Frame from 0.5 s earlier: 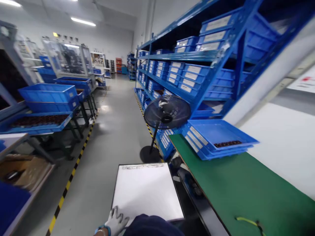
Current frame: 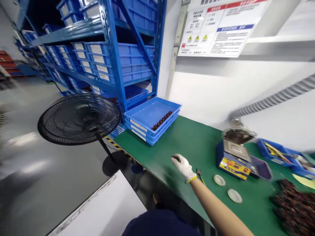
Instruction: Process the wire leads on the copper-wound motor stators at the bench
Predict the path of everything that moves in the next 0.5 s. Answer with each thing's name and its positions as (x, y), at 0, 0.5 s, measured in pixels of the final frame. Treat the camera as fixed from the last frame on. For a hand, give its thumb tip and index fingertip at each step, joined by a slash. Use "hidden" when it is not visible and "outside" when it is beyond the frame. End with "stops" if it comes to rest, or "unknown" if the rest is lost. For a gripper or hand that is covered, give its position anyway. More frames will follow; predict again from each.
right hand: (171, 158)/(171, 158) (171, 116)/(172, 119)

